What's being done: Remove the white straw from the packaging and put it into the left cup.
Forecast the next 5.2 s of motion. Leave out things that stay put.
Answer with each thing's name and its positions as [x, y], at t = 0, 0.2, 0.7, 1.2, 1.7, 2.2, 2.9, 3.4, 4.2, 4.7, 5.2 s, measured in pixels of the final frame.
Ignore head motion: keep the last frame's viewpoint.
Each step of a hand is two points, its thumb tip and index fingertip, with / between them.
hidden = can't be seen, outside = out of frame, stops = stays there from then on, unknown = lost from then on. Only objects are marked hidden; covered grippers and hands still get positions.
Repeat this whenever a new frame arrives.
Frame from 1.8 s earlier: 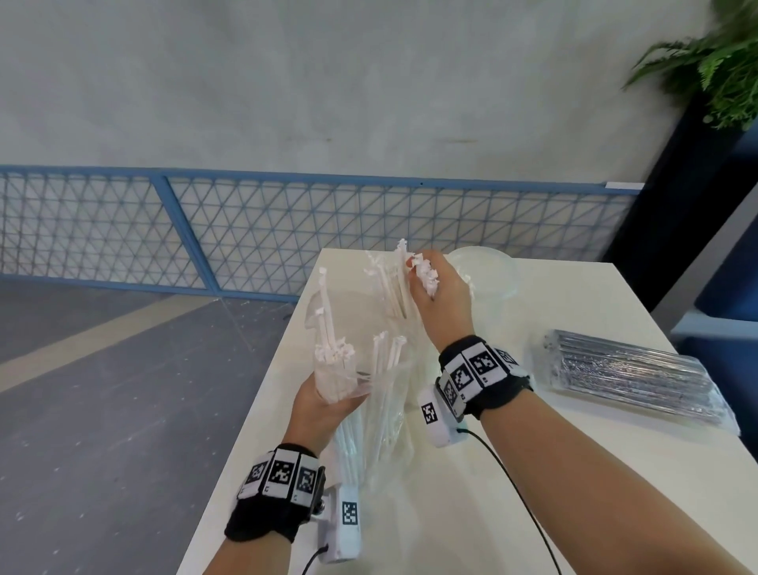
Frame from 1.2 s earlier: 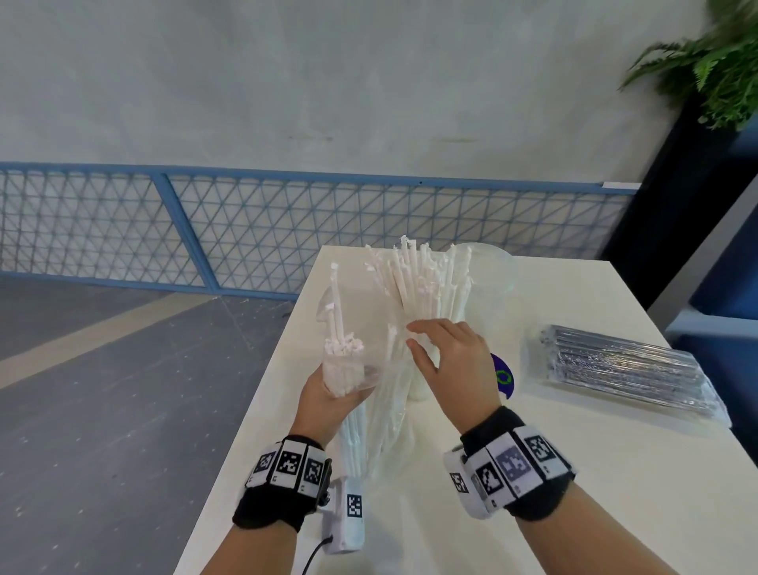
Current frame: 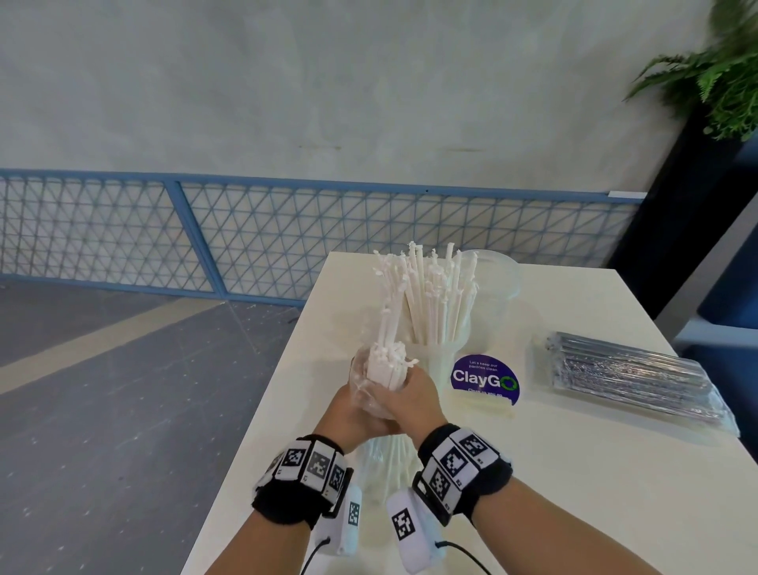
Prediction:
bunch of white wrapped straws: [386, 373] [397, 365] [400, 362] [426, 332] [481, 267] [448, 259] [450, 295] hidden hidden hidden hidden
clear plastic straw bag: [379, 409] [380, 402] [380, 398] [382, 397] [371, 406] [355, 367] [356, 362] [367, 401] [363, 427] [365, 438] [367, 442]
left hand: [401, 423]/[385, 393] [420, 418]/[391, 360] [411, 413]/[396, 378] [406, 412]/[392, 392] [379, 416]/[373, 402] [363, 366]/[361, 362] [359, 358]/[368, 361] [333, 375]/[356, 373] [291, 397]/[293, 422] [320, 387]/[312, 399] [345, 414]/[351, 384]
right hand: [358, 382]/[376, 368] [371, 367]/[396, 359] [366, 361]/[379, 355] [410, 299]/[419, 293] [462, 242]/[464, 249] [420, 254]/[440, 245] [419, 328]/[450, 289] [438, 406]/[444, 392] [429, 405]/[458, 373] [389, 493]/[400, 435] [393, 505]/[402, 441]

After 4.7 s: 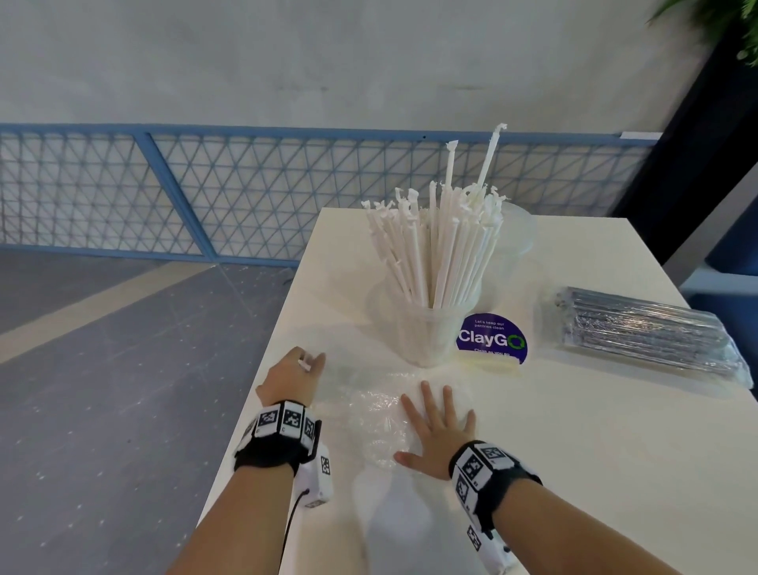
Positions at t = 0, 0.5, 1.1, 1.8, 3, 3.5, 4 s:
clear plastic straw bag: [373, 413] [375, 420] [394, 420] stops
left hand: [320, 354]/[312, 366] [348, 381]/[353, 350] [375, 461]/[347, 379] [421, 300]/[415, 259] [440, 313]/[421, 256] [445, 280]/[413, 201] unknown
right hand: [396, 457]/[405, 398] [401, 468]/[408, 404] [418, 472]/[424, 401] [434, 293]/[476, 227] [421, 295]/[448, 219] [432, 239]/[460, 188] unknown

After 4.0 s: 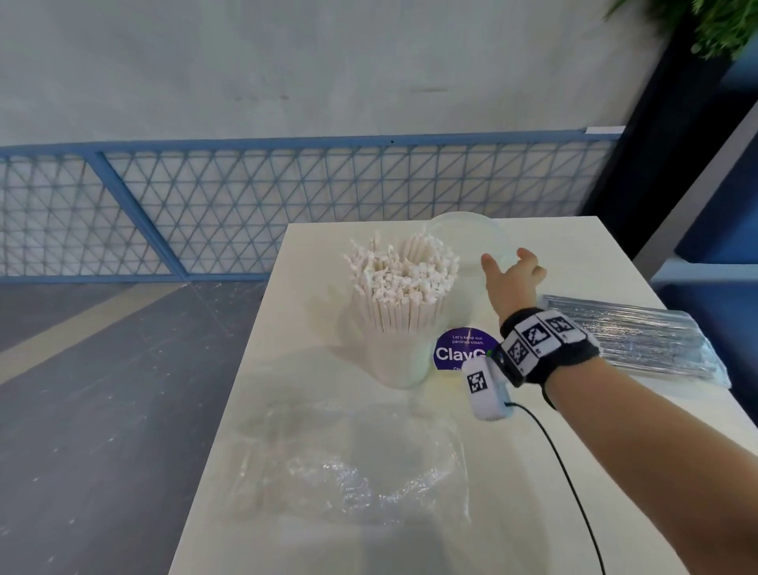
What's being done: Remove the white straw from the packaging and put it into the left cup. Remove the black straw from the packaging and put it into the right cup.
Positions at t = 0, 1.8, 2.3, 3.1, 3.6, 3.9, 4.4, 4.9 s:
plastic pack of black straws: [634, 338] [634, 338] [625, 333] [695, 302] [610, 399] [538, 410] [476, 432] [457, 434]

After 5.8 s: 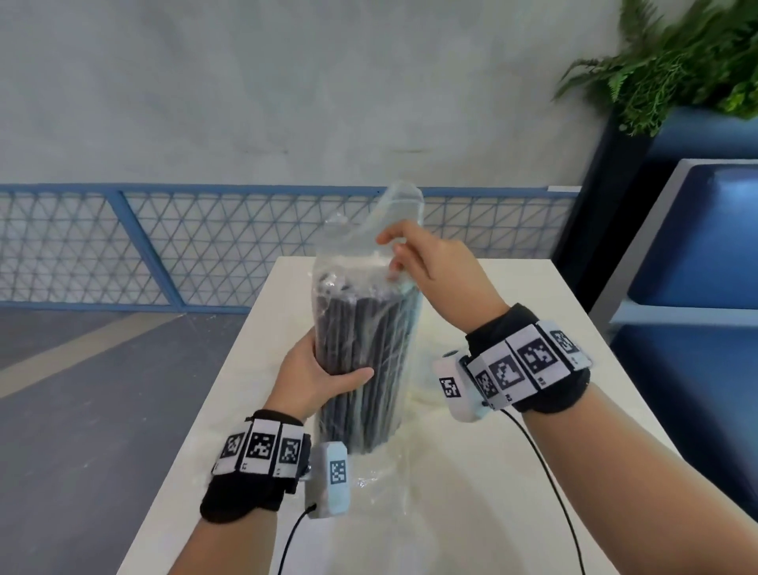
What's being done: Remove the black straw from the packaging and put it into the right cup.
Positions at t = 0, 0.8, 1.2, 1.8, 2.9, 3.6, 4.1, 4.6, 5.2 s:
plastic pack of black straws: [364, 344] [373, 387] [369, 391] stops
bunch of black wrapped straws: hidden hidden [387, 307] [402, 310] [422, 288] [438, 263] [479, 234] [523, 245] [456, 300]
left hand: [370, 371]/[349, 333] [386, 402]/[360, 353] [376, 401]/[358, 367] [389, 401]/[362, 335] [386, 378]/[371, 329] [380, 376]/[364, 331] [371, 374]/[356, 333] [370, 367]/[351, 328] [373, 371]/[355, 333]
right hand: [396, 245]/[383, 245] [384, 325]/[381, 324] [401, 271]/[402, 256] [381, 315]/[403, 303] [392, 296]/[404, 285] [402, 274]/[410, 269] [449, 219]/[460, 218] [502, 224]/[504, 228] [436, 289]/[455, 274]

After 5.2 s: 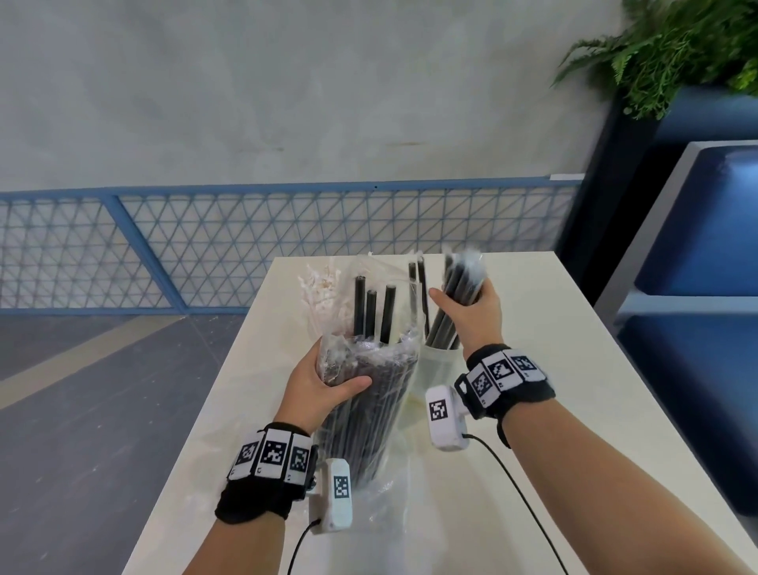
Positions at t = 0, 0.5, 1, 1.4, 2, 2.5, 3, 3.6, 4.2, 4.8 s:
plastic pack of black straws: [365, 401] [361, 405] [352, 411] [354, 410] [343, 407] [343, 411] [348, 411] stops
bunch of black wrapped straws: [452, 302] [443, 316] stops
bunch of black wrapped straws: hidden hidden hidden hidden hidden hidden [370, 362] [385, 328] [414, 303] [459, 293]
left hand: [368, 380]/[348, 340] [366, 385]/[347, 344] [375, 408]/[345, 347] [369, 398]/[344, 352] [367, 406]/[333, 346] [363, 413]/[330, 345] [368, 408]/[334, 345] [363, 397]/[330, 343] [364, 400]/[332, 345] [365, 392]/[334, 343]
right hand: [431, 291]/[452, 275] [375, 339]/[382, 329] [382, 341]/[399, 365] [372, 365]/[386, 316] [356, 393]/[358, 325] [348, 383]/[348, 350] [345, 375]/[359, 359] [366, 283]/[384, 272] [384, 293]/[397, 285] [452, 262]/[454, 265]

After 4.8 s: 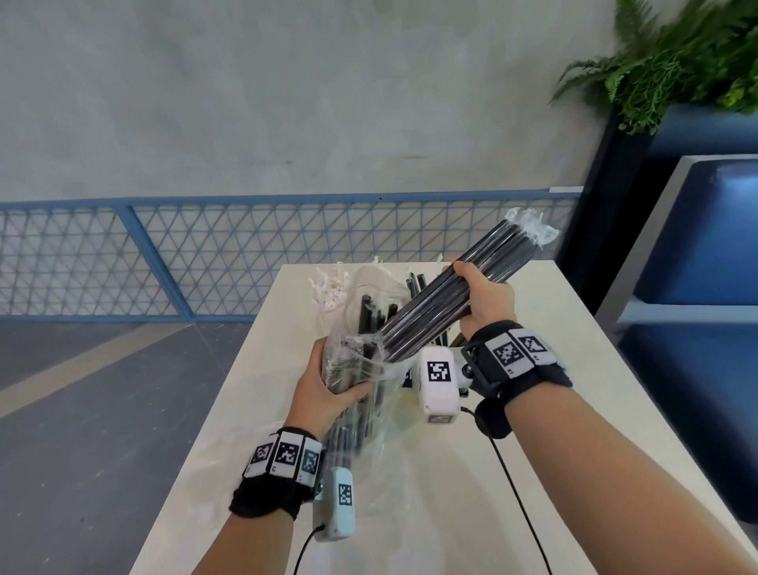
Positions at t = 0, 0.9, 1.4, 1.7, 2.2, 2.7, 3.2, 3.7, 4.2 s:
plastic pack of black straws: [355, 401] [365, 389] [367, 390] [365, 392] [363, 400] [363, 400] [356, 400] [350, 399] [348, 400]
bunch of black wrapped straws: [459, 290] [458, 295] [454, 309] stops
bunch of black wrapped straws: hidden hidden hidden hidden [383, 361] [388, 357] [410, 322] [451, 298] [512, 261]
left hand: [371, 386]/[342, 339] [371, 379]/[344, 339] [373, 384]/[347, 342] [374, 384]/[349, 342] [375, 396]/[358, 355] [371, 390]/[353, 356] [364, 387]/[353, 365] [362, 380]/[347, 361] [357, 380]/[343, 360]
right hand: [454, 264]/[455, 267] [442, 279]/[478, 255] [431, 302]/[427, 286] [387, 317]/[384, 310] [357, 388]/[363, 347] [369, 346]/[373, 333] [389, 312]/[396, 293] [447, 267]/[449, 265] [498, 221]/[518, 218]

